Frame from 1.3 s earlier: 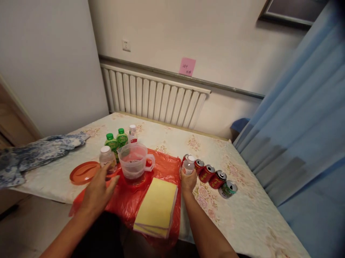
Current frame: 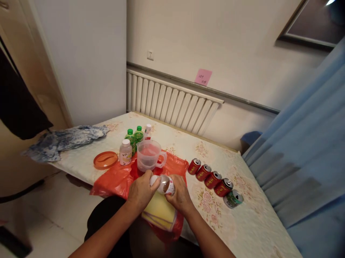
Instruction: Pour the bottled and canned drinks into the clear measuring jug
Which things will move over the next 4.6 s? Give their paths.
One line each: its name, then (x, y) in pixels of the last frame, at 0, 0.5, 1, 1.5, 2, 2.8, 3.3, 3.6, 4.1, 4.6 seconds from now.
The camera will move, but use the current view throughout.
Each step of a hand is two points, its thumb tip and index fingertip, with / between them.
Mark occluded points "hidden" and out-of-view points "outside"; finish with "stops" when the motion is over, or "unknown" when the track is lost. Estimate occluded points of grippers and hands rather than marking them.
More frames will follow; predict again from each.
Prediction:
clear bottle with white and red label: (165, 185) (163, 187) (170, 165) (167, 146) (166, 143) (165, 142) (166, 146) (169, 158) (163, 180) (135, 186)
white bottle cap: (154, 181) (152, 184) (134, 190) (126, 195) (127, 194) (127, 195) (132, 191) (142, 172) (151, 175) (123, 174)
left hand: (158, 178)/(154, 180) (154, 187)/(158, 181) (136, 184)/(140, 185) (127, 193)/(133, 190) (126, 194)/(133, 189) (127, 196)/(132, 190) (133, 191)/(136, 187) (146, 176)/(145, 170) (152, 179)/(154, 170) (127, 177)/(130, 169)
right hand: (170, 192)/(168, 178) (168, 194)/(164, 179) (175, 172)/(173, 160) (176, 148)/(172, 140) (169, 140)/(166, 138) (164, 139)/(161, 139) (170, 150)/(170, 142) (170, 164)/(169, 157) (164, 190)/(162, 179) (155, 204)/(155, 183)

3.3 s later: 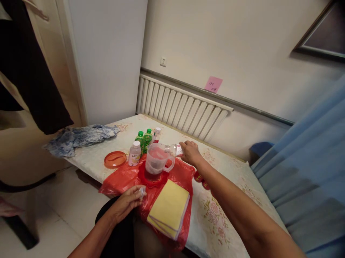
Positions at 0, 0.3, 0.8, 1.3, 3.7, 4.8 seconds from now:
clear bottle with white and red label: (176, 150) (178, 162) (171, 184) (145, 187) (124, 161) (124, 161)
white bottle cap: (142, 192) (153, 174) (161, 177) (136, 174) (124, 150) (124, 150)
green soda can: (244, 212) (244, 212) (244, 212) (244, 212) hidden (194, 163)
left hand: (143, 192)/(145, 189) (157, 179)/(155, 173) (162, 182)/(164, 173) (139, 178)/(142, 170) (168, 194)/(167, 189) (164, 197)/(166, 197)
right hand: (180, 154)/(180, 147) (180, 168)/(179, 162) (173, 195)/(171, 183) (163, 208)/(164, 187) unknown

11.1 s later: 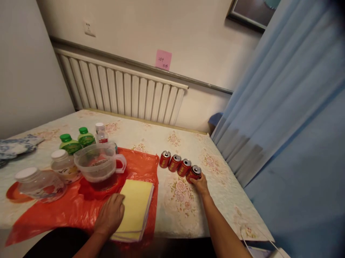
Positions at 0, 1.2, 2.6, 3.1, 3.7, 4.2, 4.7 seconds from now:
red cola can with black rim: (194, 174) (127, 150) (101, 149) (100, 149) (100, 149) (101, 149) (119, 144)
left hand: (120, 203)/(124, 198) (119, 208)/(123, 205) stops
right hand: (191, 177)/(196, 170) (134, 155)/(129, 141) (108, 143)/(99, 139) (107, 143)/(99, 140) (107, 144)/(100, 141) (109, 145)/(101, 142) (120, 152)/(120, 139)

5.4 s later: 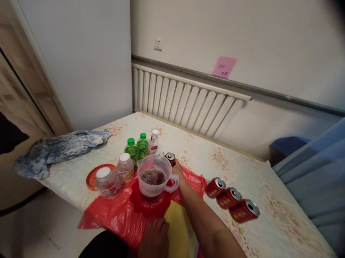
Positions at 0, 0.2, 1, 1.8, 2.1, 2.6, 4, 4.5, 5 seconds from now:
red cola can: (244, 211) (244, 211) (251, 212) (221, 200) (196, 174) (174, 163) (166, 165) (166, 166) (172, 160)

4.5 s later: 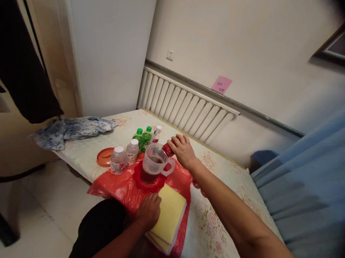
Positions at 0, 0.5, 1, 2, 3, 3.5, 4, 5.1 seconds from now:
red cola can: (169, 149) (173, 148) (177, 157) (176, 158) (176, 158) hidden hidden hidden
red cola can: (204, 192) (204, 192) (204, 192) (213, 186) (194, 164) (174, 151) (171, 150) (170, 150)
right hand: (172, 147)/(167, 142) (175, 154)/(174, 142) (174, 161)/(177, 156) (211, 193)/(219, 192) (191, 170)/(195, 159) (179, 154)/(176, 143) (176, 148)/(171, 142) (174, 148)/(170, 142)

